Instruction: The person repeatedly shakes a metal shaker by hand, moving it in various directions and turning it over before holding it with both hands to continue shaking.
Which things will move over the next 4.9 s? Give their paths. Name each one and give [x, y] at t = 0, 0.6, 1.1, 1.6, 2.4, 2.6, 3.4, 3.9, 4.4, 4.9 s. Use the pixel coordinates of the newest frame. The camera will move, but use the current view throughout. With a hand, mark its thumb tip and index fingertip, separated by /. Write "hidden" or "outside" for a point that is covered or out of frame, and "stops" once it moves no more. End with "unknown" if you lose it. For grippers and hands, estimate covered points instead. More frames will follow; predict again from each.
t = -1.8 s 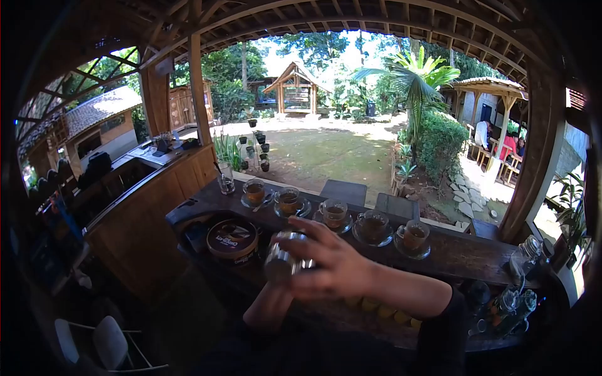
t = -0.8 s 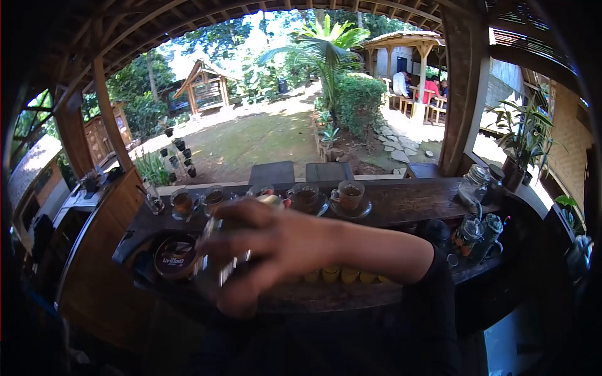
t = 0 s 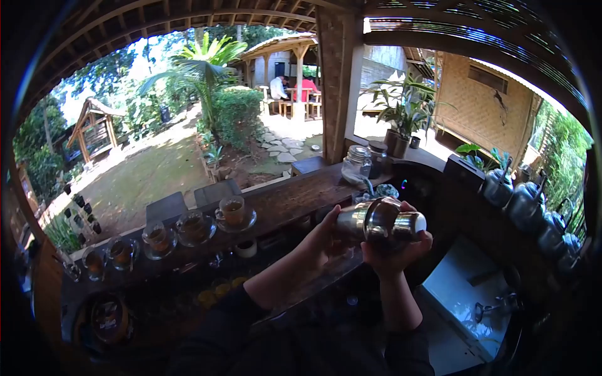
metal cocktail shaker: [378, 221] [457, 293] [455, 279] [440, 239] [395, 213] [422, 233] [390, 238] [340, 260] [278, 264] [238, 256]
left hand: [337, 212]/[354, 222] [433, 236]/[444, 230] [436, 226]/[444, 217] [403, 209]/[406, 205] [355, 208]/[356, 208] [377, 219]/[373, 208] [339, 219]/[344, 210] [292, 220]/[302, 208] [235, 223]/[252, 212] [196, 228]/[215, 217]
right hand: [356, 260]/[420, 229] [433, 313]/[478, 328] [424, 303]/[482, 313] [420, 259]/[469, 244] [406, 242]/[434, 215] [431, 278]/[465, 233] [390, 273]/[430, 250] [337, 297]/[382, 282] [248, 285]/[286, 283] [214, 272]/[247, 229]

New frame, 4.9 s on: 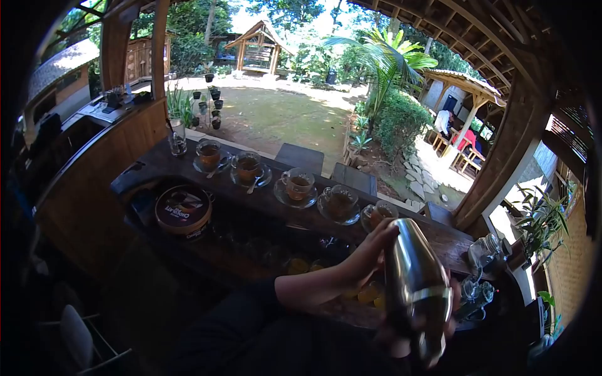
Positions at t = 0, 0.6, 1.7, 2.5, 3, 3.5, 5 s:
metal cocktail shaker: [417, 287] [272, 206] [178, 249] [157, 235] [160, 264] [162, 269] [442, 317]
left hand: [393, 231]/[407, 231] [262, 200]/[284, 197] [200, 189]/[217, 184] [167, 189]/[202, 182] [153, 214]/[199, 202] [154, 219]/[196, 200] [387, 332]/[421, 306]
right hand: [389, 286]/[454, 277] [259, 240]/[259, 208] [164, 287]/[138, 302] [156, 272]/[128, 278] [164, 318]/[138, 326] [168, 327]/[144, 337] [436, 355]/[462, 359]

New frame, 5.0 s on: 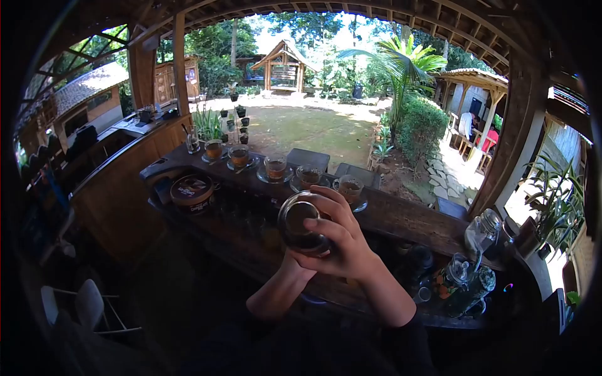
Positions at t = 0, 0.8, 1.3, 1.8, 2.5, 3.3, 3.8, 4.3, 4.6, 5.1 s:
metal cocktail shaker: [306, 224] [279, 208] [215, 189] [188, 195] [211, 167] [285, 198] [337, 247] [299, 252] [273, 214] [207, 202]
left hand: [258, 233]/[305, 224] [250, 209]/[289, 211] [205, 179]/[236, 174] [190, 165]/[212, 168] [198, 160]/[220, 148] [269, 201]/[296, 195] [301, 237]/[330, 218] [285, 217]/[311, 205] [251, 198]/[274, 188] [218, 173]/[237, 165]
right hand: [295, 268]/[291, 257] [270, 249]/[257, 242] [206, 214]/[186, 197] [176, 226]/[157, 224] [204, 193]/[192, 175] [275, 233]/[272, 212] [335, 293]/[328, 303] [305, 299]/[288, 305] [268, 248]/[255, 239] [193, 224]/[173, 206]

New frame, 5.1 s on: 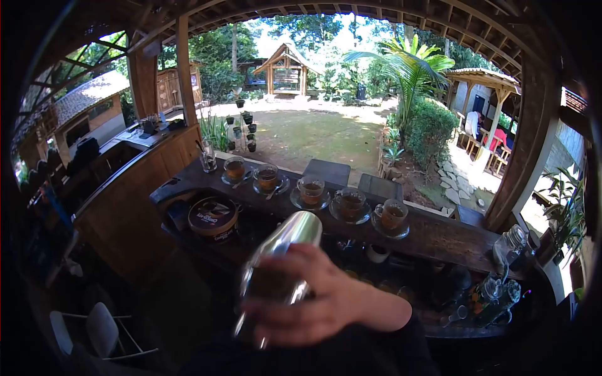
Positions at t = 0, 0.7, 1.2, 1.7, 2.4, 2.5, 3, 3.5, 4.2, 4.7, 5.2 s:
metal cocktail shaker: [278, 274] [259, 213] [286, 235] [347, 303] [510, 306] [522, 305] [538, 333] [516, 353] [510, 317] [518, 351] [507, 368]
left hand: [271, 221]/[295, 211] [253, 206]/[273, 201] [276, 214]/[297, 213] [342, 256]/[348, 252] [474, 290]/[480, 284] [486, 290]/[491, 285] [512, 302]/[520, 291] [502, 285]/[516, 280] [492, 267]/[498, 274] [505, 292]/[512, 290] [510, 317]/[522, 303]
right hand: [283, 321]/[262, 316] [252, 253]/[240, 234] [284, 272]/[274, 262] [347, 338]/[357, 354] [497, 344]/[535, 328] [507, 330]/[545, 319] unknown

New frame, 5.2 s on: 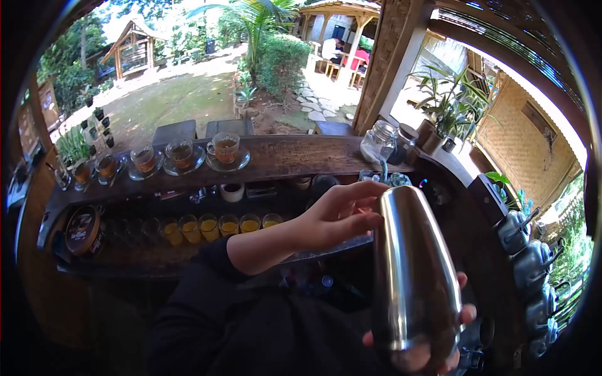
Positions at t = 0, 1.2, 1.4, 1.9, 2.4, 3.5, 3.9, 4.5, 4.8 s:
metal cocktail shaker: [416, 277] [432, 225] [439, 272] [364, 268] [327, 234] [326, 220] [241, 200] [68, 265] [63, 206]
left hand: [375, 212]/[393, 190] [373, 159]/[411, 172] [398, 172]/[441, 186] [339, 158]/[355, 171] [295, 140]/[309, 154] [341, 237]/[328, 182] [238, 223]/[206, 187] unknown
right hand: [410, 325]/[479, 279] [429, 268]/[495, 271] [409, 328]/[479, 323] [339, 334]/[435, 325] [331, 331]/[450, 316] [320, 256]/[337, 202] [288, 202]/[272, 168] [150, 185]/[110, 154] [115, 152]/[98, 153]

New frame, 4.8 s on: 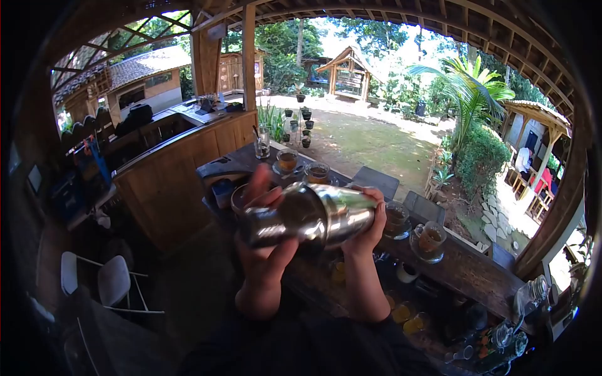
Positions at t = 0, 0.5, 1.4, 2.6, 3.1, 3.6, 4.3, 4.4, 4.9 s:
metal cocktail shaker: [312, 215] [271, 235] [212, 215] [260, 198] [228, 213] [251, 226] [331, 231] [374, 289] [512, 327]
left hand: [289, 248]/[250, 190] [258, 290]/[191, 259] [200, 231]/[175, 215] [251, 243]/[212, 226] [226, 226]/[188, 204] [235, 273]/[188, 255] [317, 257]/[268, 224] [345, 342]/[304, 349] unknown
right hand: [384, 206]/[363, 191] [366, 199]/[337, 181] [292, 214]/[266, 191] [315, 180]/[296, 171] [292, 194]/[278, 179] [311, 198]/[294, 184] [396, 220]/[379, 206] [445, 258]/[427, 232] [517, 328]/[520, 301]

